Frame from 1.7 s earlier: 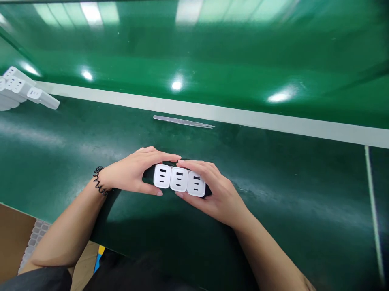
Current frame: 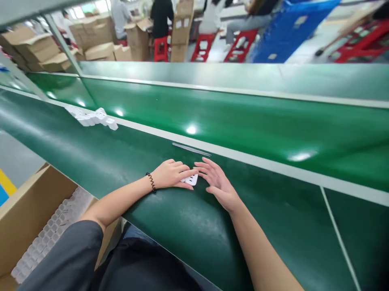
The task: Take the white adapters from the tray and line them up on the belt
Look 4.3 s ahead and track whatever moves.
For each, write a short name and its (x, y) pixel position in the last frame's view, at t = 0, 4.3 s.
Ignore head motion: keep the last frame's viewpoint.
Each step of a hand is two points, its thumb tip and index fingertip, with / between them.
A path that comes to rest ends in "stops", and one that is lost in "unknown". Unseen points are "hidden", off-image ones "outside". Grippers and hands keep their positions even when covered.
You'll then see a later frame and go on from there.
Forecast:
left hand: (192, 189)/(194, 171) outside/(247, 276)
right hand: (205, 187)/(202, 159) outside

